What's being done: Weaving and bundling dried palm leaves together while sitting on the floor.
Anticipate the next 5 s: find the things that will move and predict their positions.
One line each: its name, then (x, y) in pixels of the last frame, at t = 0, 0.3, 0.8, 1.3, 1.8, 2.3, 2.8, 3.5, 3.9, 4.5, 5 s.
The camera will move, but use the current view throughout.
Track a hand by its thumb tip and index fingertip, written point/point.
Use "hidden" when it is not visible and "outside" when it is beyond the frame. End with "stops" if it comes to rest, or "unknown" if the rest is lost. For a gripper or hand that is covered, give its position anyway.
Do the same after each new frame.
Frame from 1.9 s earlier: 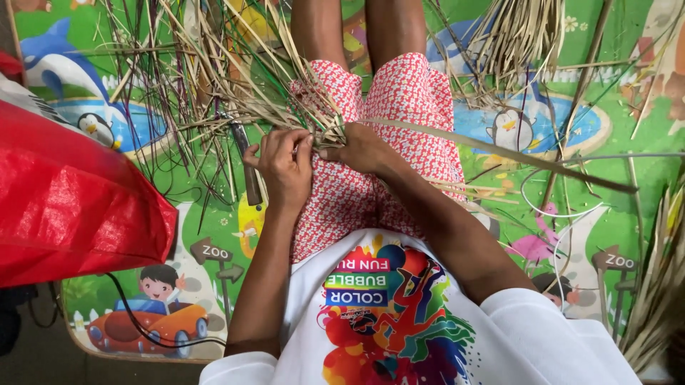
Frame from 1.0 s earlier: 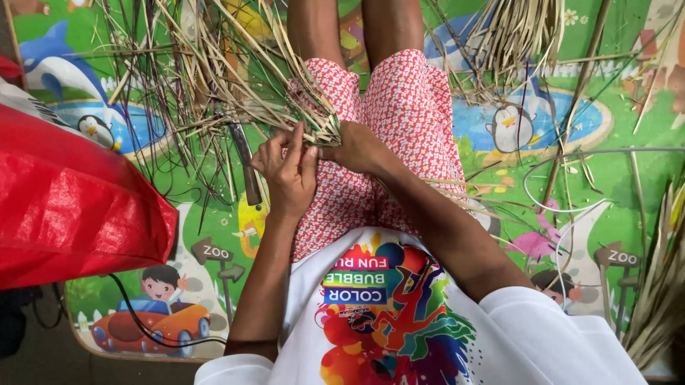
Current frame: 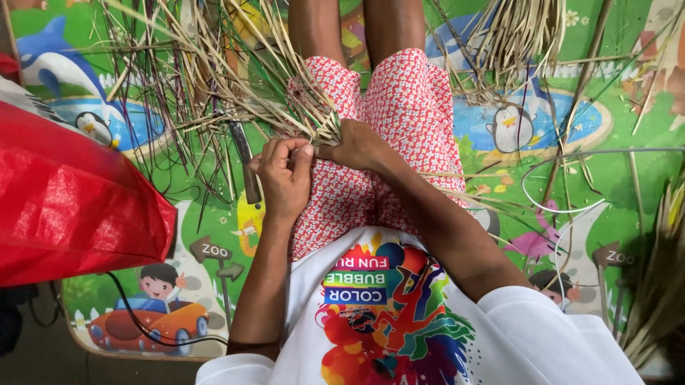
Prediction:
partly woven bundle of palm leaf strips: (317, 121) (318, 122) (321, 124) (323, 126) (320, 124) (319, 127) (329, 133) (315, 149) (319, 141) stops
left hand: (313, 146)/(308, 145) (300, 146)/(315, 140) (296, 146)/(311, 137) (319, 138)/(316, 137) (312, 140)/(309, 137) (314, 147)/(316, 138) (292, 156)/(308, 147) (242, 22)/(248, 36) (280, 123)/(273, 142) (310, 124)/(311, 139) (333, 129)/(321, 129)
right hand: (314, 155)/(336, 150) (316, 156)/(336, 152) (323, 159)/(338, 149) (317, 165)/(336, 146) (321, 137)/(327, 137) (320, 141)/(328, 139) (325, 157)/(327, 138) (320, 176)/(323, 182) (317, 161)/(336, 178) (316, 158)/(333, 175) (313, 160)/(330, 178)

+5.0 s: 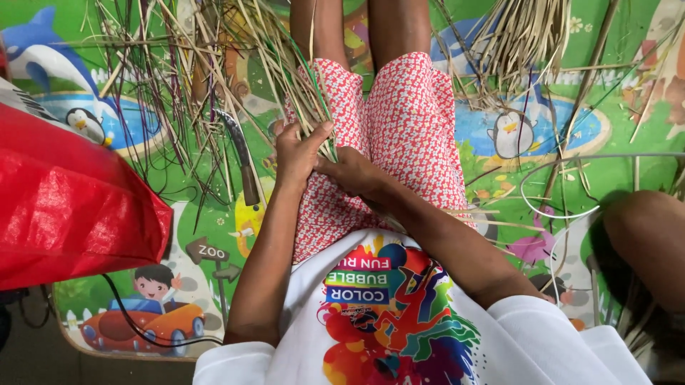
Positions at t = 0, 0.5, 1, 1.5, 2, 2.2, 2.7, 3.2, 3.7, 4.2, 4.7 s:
partly woven bundle of palm leaf strips: (318, 139) (316, 143) (323, 143) (329, 147) (329, 148) (331, 148) (341, 142) (336, 144) stops
single dried palm leaf strip: hidden hidden hidden hidden hidden hidden (388, 59) (346, 135) (289, 134) (221, 101) (316, 149)
left hand: (334, 129)/(321, 129) (327, 146)/(332, 119) (341, 143)/(339, 123) (337, 140)/(334, 121) (338, 145)/(333, 124) (341, 148)/(333, 124) (361, 150)/(371, 143) (326, 139)/(320, 136) (208, 172)/(214, 175) (37, 189)/(34, 158) (308, 160)/(317, 145)
right hand: (314, 160)/(330, 178) (312, 171)/(322, 177) (383, 210)/(379, 199) (428, 258)/(441, 203) (489, 93)/(492, 88) (492, 91)/(492, 92) (366, 154)/(369, 153) (332, 139)/(323, 135) (378, 77)/(380, 76) (391, 67)/(387, 71) (322, 144)/(325, 138)

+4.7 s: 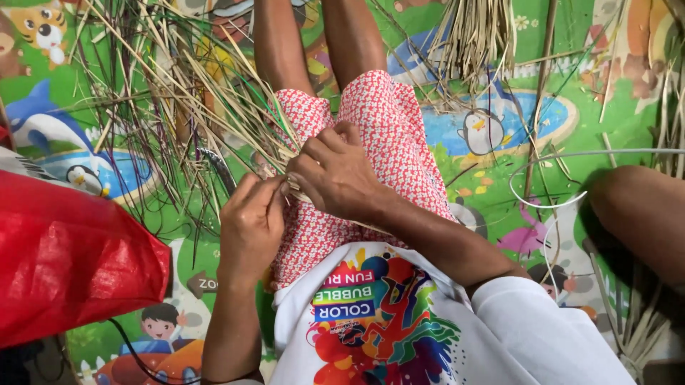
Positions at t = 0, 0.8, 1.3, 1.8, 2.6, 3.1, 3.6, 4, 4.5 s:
single dried palm leaf strip: (287, 180) (281, 187) (278, 191) (274, 175) (243, 203) (230, 150) (282, 117) (316, 96) (332, 91)
left hand: (280, 191)/(285, 176) (193, 195)/(187, 195) (272, 199)/(272, 201) (211, 242)/(221, 251) (247, 222)/(255, 227) (31, 357)/(35, 336) unknown
right hand: (292, 174)/(295, 168) (410, 115)/(405, 112) (291, 190)/(294, 192) (330, 105)/(334, 104) (258, 214)/(244, 202) (331, 69)/(330, 73) (397, 61)/(390, 61) (334, 107)/(328, 101) (357, 91)/(358, 82)

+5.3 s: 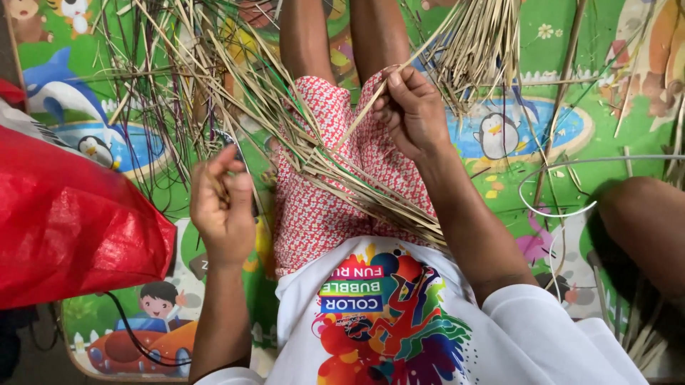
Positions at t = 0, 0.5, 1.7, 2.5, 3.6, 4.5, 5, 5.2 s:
single dried palm leaf strip: (396, 73) (412, 101) (328, 106) (348, 105) (339, 102) (359, 101) stops
left hand: (248, 179)/(237, 155) (266, 178)/(279, 150) (322, 164)/(331, 171) (316, 156)/(314, 155) (314, 162)/(313, 163) (316, 167)/(322, 173) (328, 166)/(337, 162) (324, 167)/(333, 163)
right hand: (395, 79)/(390, 78) (402, 112)/(398, 113) (324, 137)/(325, 140) (332, 126)/(333, 129) (334, 124)/(329, 129) (351, 109)/(349, 112) stops

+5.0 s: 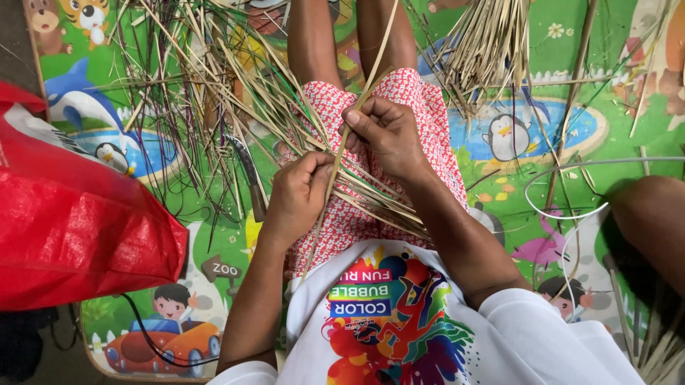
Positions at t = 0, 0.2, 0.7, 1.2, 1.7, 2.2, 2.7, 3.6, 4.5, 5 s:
partly woven bundle of palm leaf strips: (326, 158) (326, 158) (326, 158) (326, 158) (326, 158) (326, 158) (326, 158) (326, 158) (326, 158) (313, 163)
left hand: (329, 167)/(338, 163) (325, 168)/(334, 164) (335, 168)/(334, 164) (325, 167)/(325, 167) (309, 157)/(312, 156) (293, 180)/(292, 176) (305, 179)/(301, 165) (308, 181)/(306, 179) (308, 176)/(304, 175) (305, 175)/(304, 172)
right hand: (352, 115)/(351, 119) (352, 114)/(352, 118) (351, 113)/(351, 117) (350, 114)/(348, 118) (337, 126)/(336, 124) (328, 144)/(329, 137) (332, 146)/(334, 139) (333, 140)/(336, 136) (339, 118)/(341, 116) (296, 156)/(313, 169)

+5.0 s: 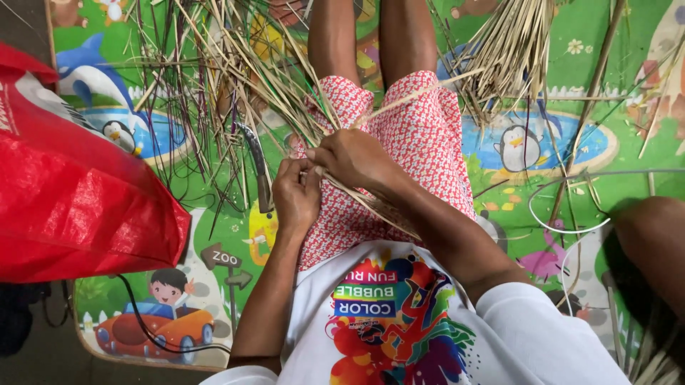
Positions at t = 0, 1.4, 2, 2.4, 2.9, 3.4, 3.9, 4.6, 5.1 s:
partly woven bundle of palm leaf strips: (326, 158) (331, 150) (335, 150) (335, 149) (334, 147) (335, 154) (329, 154) (333, 149) (333, 146)
single dried palm leaf strip: (375, 113) (378, 108) (382, 113) (383, 110) (387, 119) (406, 108) (402, 124) (414, 151) (410, 114)
left hand: (317, 170)/(316, 167) (317, 168)/(319, 162) (319, 171)/(322, 165) (322, 160)/(325, 155) (324, 159)/(328, 160) (327, 158)/(326, 166) (335, 161)/(330, 170) (328, 157)/(323, 161) (327, 149)/(324, 155)
right hand: (311, 151)/(326, 164) (327, 178)/(327, 178) (334, 179)/(335, 186) (341, 173)/(337, 175) (339, 162)/(344, 168) (315, 158)/(303, 146) (323, 142)/(328, 141) (343, 157)/(347, 165) (340, 148)/(344, 145)

